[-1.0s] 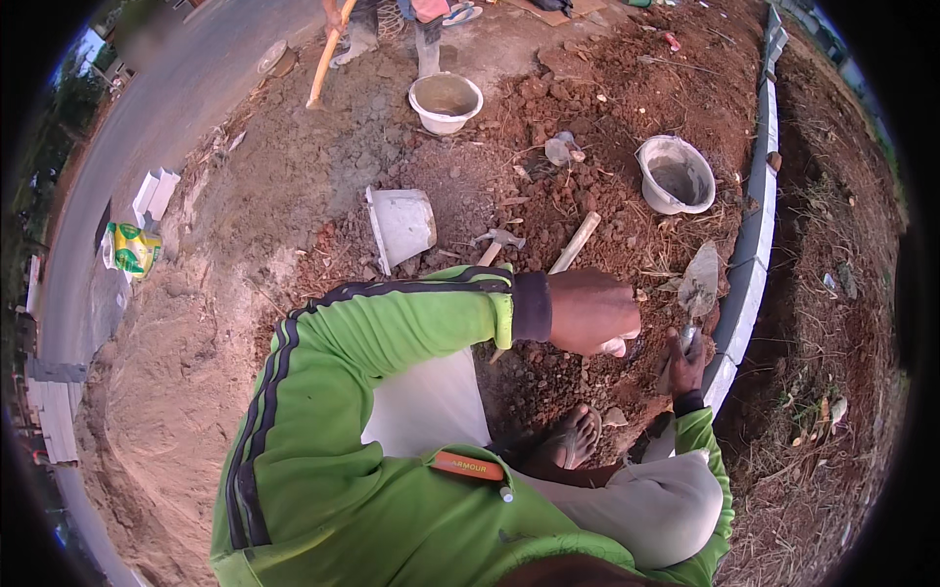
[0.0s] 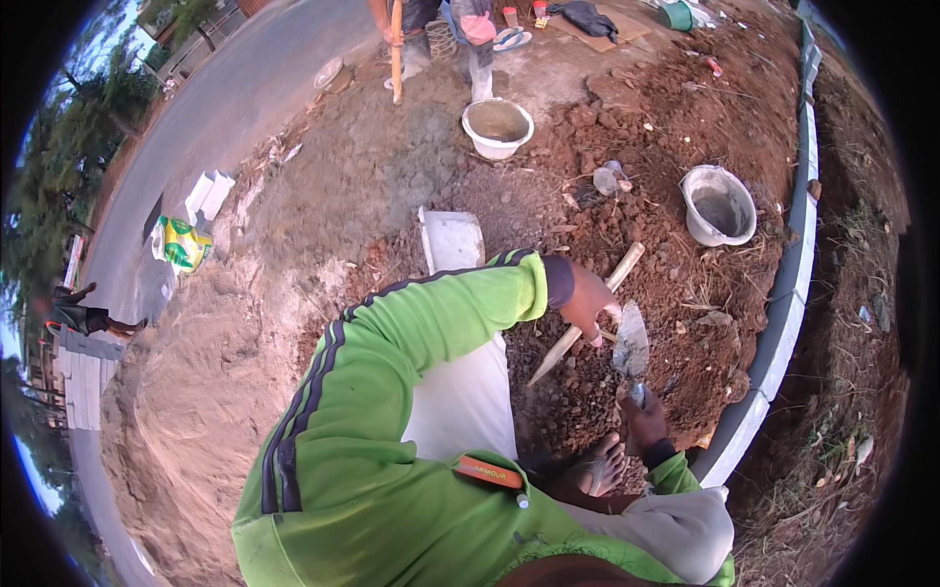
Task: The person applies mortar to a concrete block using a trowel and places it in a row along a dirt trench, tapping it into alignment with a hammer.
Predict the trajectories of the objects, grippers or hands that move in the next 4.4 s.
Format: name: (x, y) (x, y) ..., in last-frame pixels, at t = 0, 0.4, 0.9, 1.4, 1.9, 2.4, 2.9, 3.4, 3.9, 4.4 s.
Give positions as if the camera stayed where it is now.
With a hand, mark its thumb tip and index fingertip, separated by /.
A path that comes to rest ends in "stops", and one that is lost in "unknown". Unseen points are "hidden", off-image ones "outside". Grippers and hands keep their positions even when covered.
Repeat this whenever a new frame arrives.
metal masonry trowel: (633, 352) (638, 345) (641, 343) (637, 347) (629, 347) (639, 346) (641, 342) (642, 341) (653, 334) (652, 358)
left hand: (595, 347)/(615, 316) (594, 344)/(612, 314) (592, 339)/(609, 311) (597, 335)/(608, 307) (604, 325)/(611, 300) (599, 336)/(613, 305) (600, 338)/(613, 307) (596, 340)/(610, 309) (574, 282)/(575, 262) (453, 127)/(438, 130)

